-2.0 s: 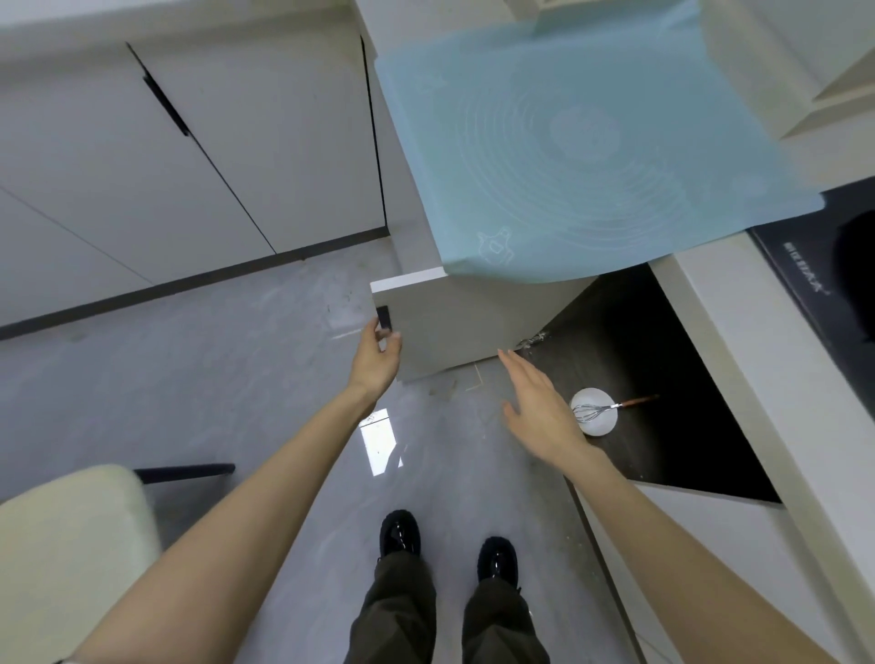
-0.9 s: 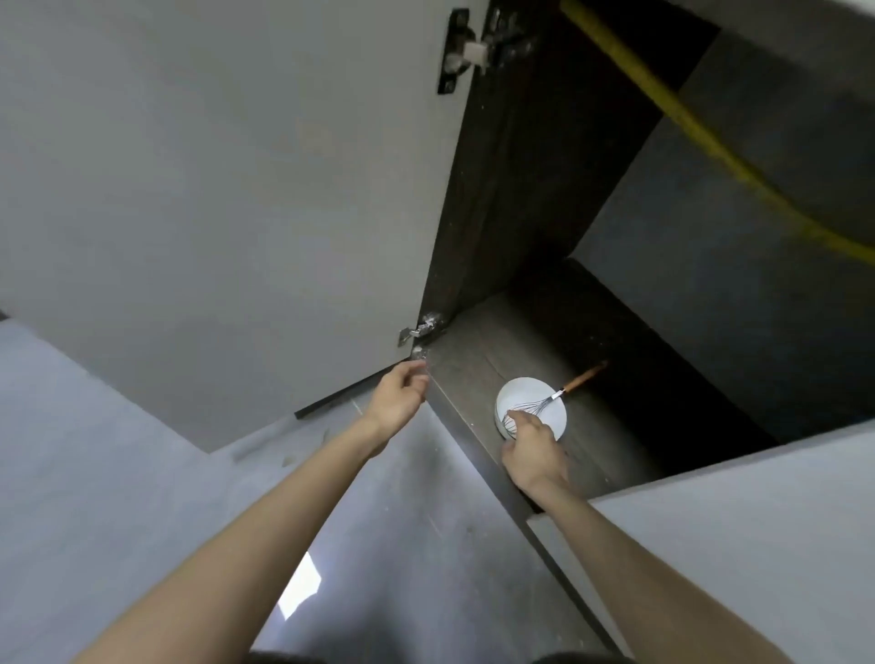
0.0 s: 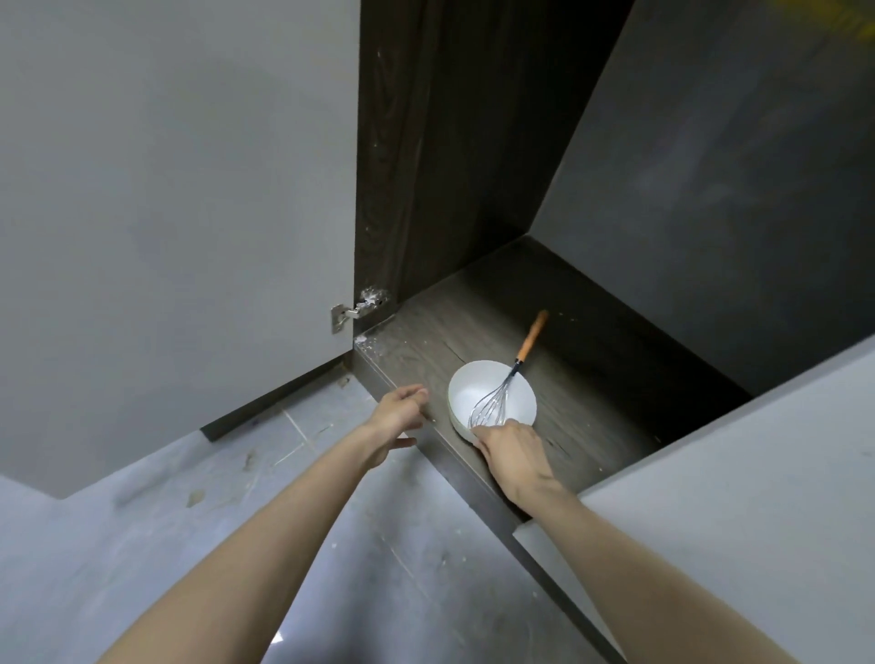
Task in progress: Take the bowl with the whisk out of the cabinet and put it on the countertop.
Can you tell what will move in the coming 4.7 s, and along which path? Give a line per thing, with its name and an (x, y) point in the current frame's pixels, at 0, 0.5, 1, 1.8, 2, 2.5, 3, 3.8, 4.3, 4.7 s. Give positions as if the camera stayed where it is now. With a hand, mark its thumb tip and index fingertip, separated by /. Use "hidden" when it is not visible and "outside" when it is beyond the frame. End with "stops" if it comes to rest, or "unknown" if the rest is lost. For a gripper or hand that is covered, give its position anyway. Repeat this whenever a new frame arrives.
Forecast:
white bowl with orange-handled whisk: (492, 401) (423, 404) (403, 399) (281, 332) hidden hidden hidden hidden hidden hidden
white cabinet door with black handle: (164, 219) (164, 219) (164, 219) (164, 219) (164, 219) (164, 219) (222, 188) (174, 122) outside hidden
left hand: (425, 391)/(425, 386) (417, 389)/(403, 385) (397, 389)/(382, 382) (251, 313)/(230, 309) unknown
right hand: (496, 436)/(484, 434) (476, 455)/(457, 464) (455, 436)/(442, 446) (479, 454)/(417, 445) unknown

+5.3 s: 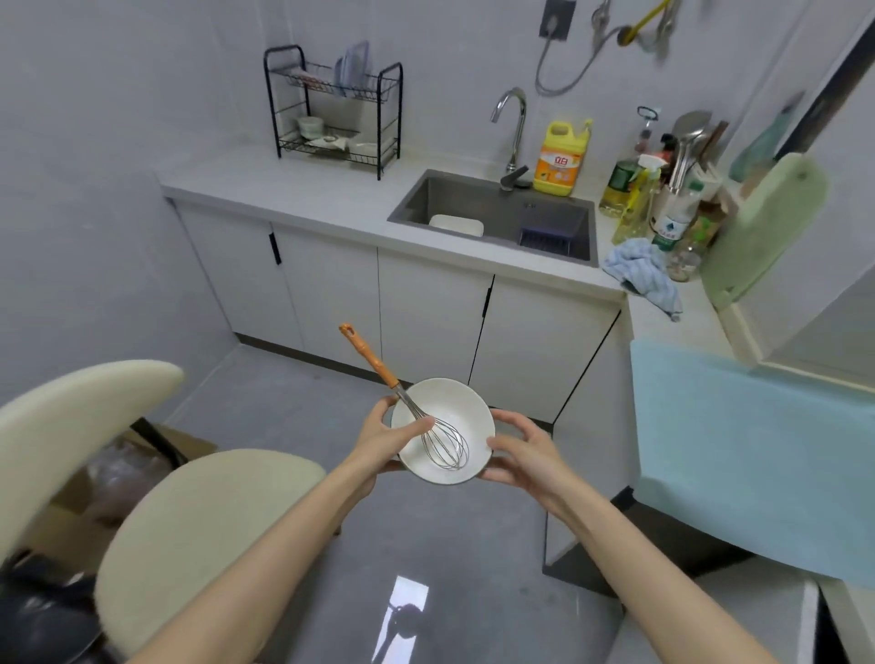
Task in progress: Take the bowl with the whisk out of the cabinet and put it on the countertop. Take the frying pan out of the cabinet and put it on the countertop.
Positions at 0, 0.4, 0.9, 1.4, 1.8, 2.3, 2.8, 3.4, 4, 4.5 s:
white bowl with orange-handled whisk: (443, 431) (381, 342) (344, 244) (291, 198) (262, 174) (255, 168) (254, 167) (257, 166) (249, 161) (249, 161)
left hand: (435, 417)/(408, 395) (368, 318)/(350, 308) (336, 213)/(315, 212) (278, 166)/(259, 165) (247, 140)/(233, 143) (242, 138)/(232, 140) (243, 143)/(237, 144) (241, 142)/(239, 148) (257, 120)/(263, 119) (356, 147)/(366, 149)
right hand: (488, 447)/(481, 417) (417, 335)/(409, 318) (375, 223)/(366, 213) (312, 177)/(305, 169) (278, 153)/(274, 148) (267, 148)/(266, 145) (264, 148)/(265, 146) (261, 148)/(265, 148) (279, 129)/(287, 131) (369, 168)/(379, 173)

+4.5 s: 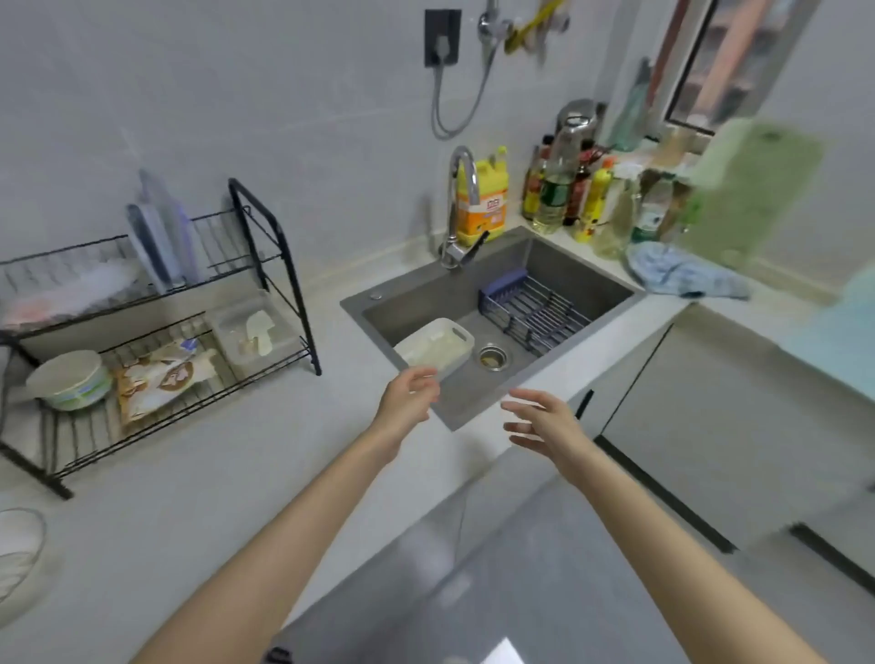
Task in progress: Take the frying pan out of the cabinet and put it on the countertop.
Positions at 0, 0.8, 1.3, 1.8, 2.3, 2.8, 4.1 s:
left hand: (433, 385)/(438, 372) outside outside outside outside outside outside
right hand: (505, 406)/(507, 396) outside outside outside outside outside outside

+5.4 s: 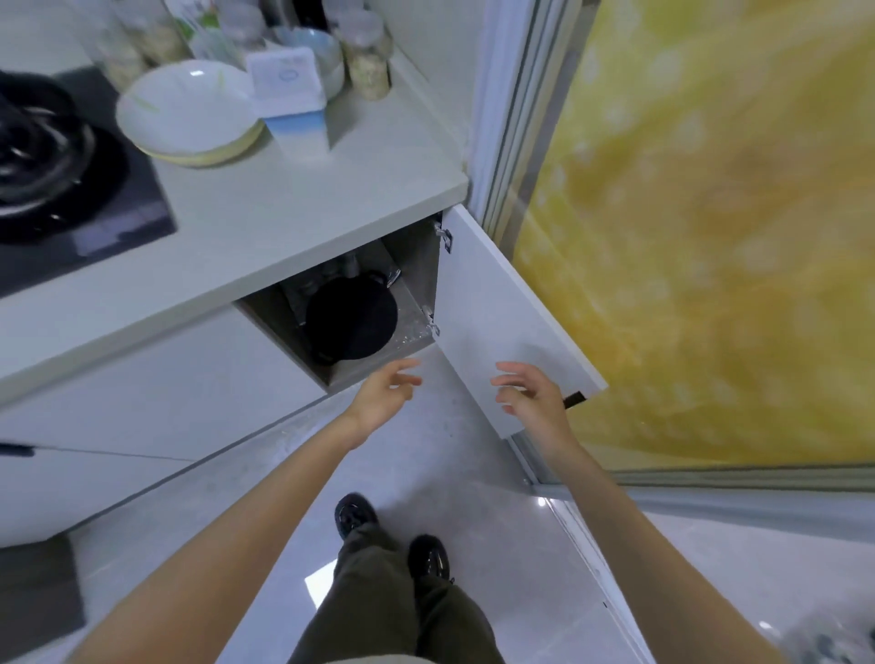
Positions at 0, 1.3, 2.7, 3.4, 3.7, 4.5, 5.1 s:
black two-handled frying pan: (351, 318) (351, 318) (351, 318) (358, 333) (360, 341) (374, 360) (369, 387)
left hand: (408, 390)/(419, 363) (344, 366)/(347, 363) (331, 356)/(334, 352) (359, 373)/(359, 367) (355, 383)/(351, 376) (348, 387)/(348, 383) (341, 436)/(340, 415)
right hand: (502, 394)/(495, 371) (369, 349)/(363, 344) (372, 353)/(368, 348) (391, 359)/(371, 344) (395, 362)/(364, 351) (403, 382)/(381, 382) (440, 416)/(399, 397)

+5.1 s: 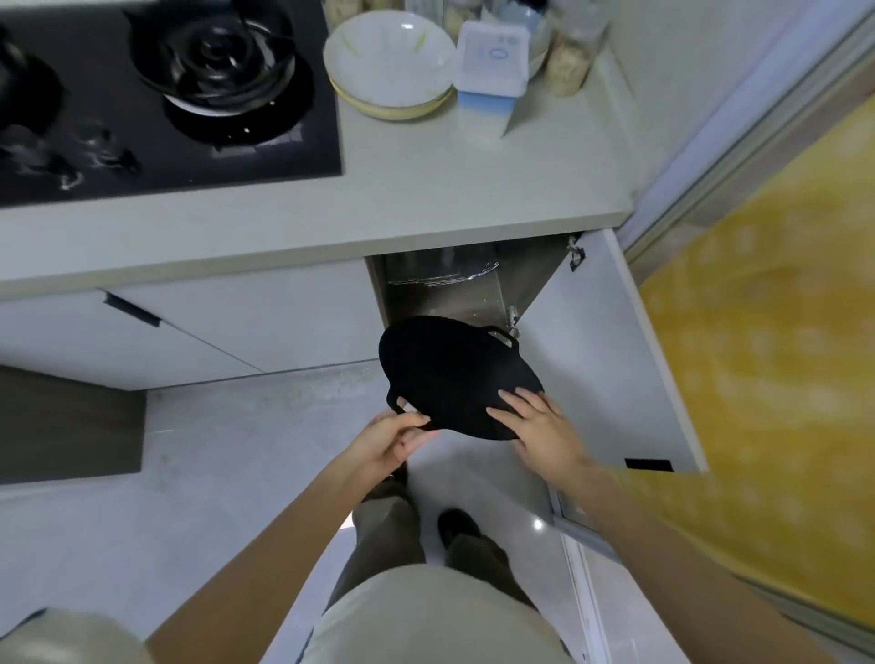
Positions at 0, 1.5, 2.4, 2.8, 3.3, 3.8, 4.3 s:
black two-handled frying pan: (459, 378) (168, 408) outside outside outside hidden outside
left hand: (432, 420)/(434, 399) outside outside unknown
right hand: (522, 434)/(488, 401) (269, 438)/(261, 414) outside outside unknown

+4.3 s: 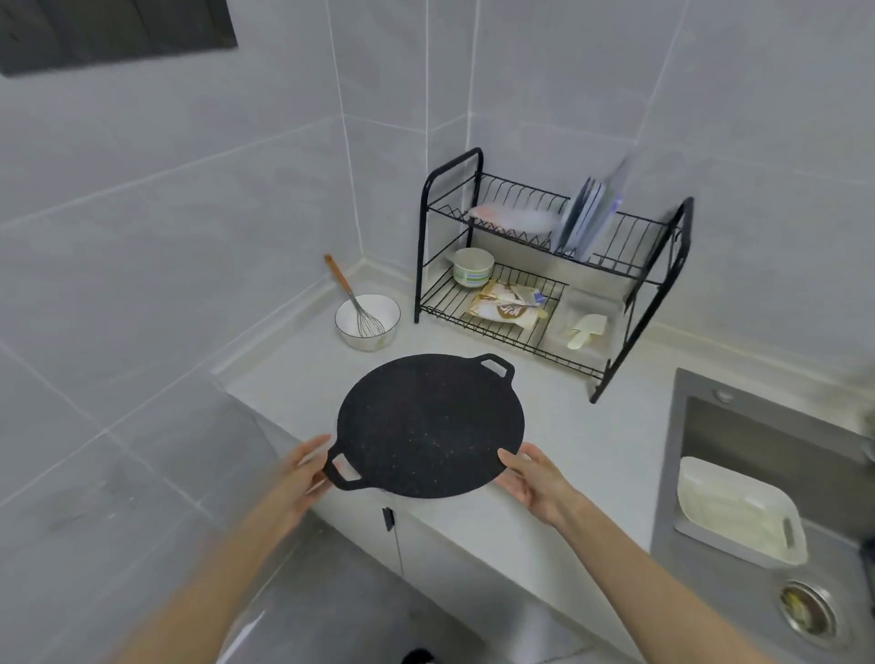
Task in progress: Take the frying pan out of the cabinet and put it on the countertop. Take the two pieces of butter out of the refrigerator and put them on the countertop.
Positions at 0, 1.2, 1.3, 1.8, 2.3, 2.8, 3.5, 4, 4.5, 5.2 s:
black two-handled frying pan: (429, 424) (454, 417) (452, 415) (439, 394) (439, 394) hidden hidden hidden hidden hidden
left hand: (325, 455)/(331, 440) (332, 416)/(337, 408) (333, 411)/(339, 398) (466, 417)/(479, 407) outside unknown
right hand: (496, 451)/(502, 447) (476, 437)/(477, 435) (481, 435)/(481, 432) (589, 530)/(591, 513) outside unknown

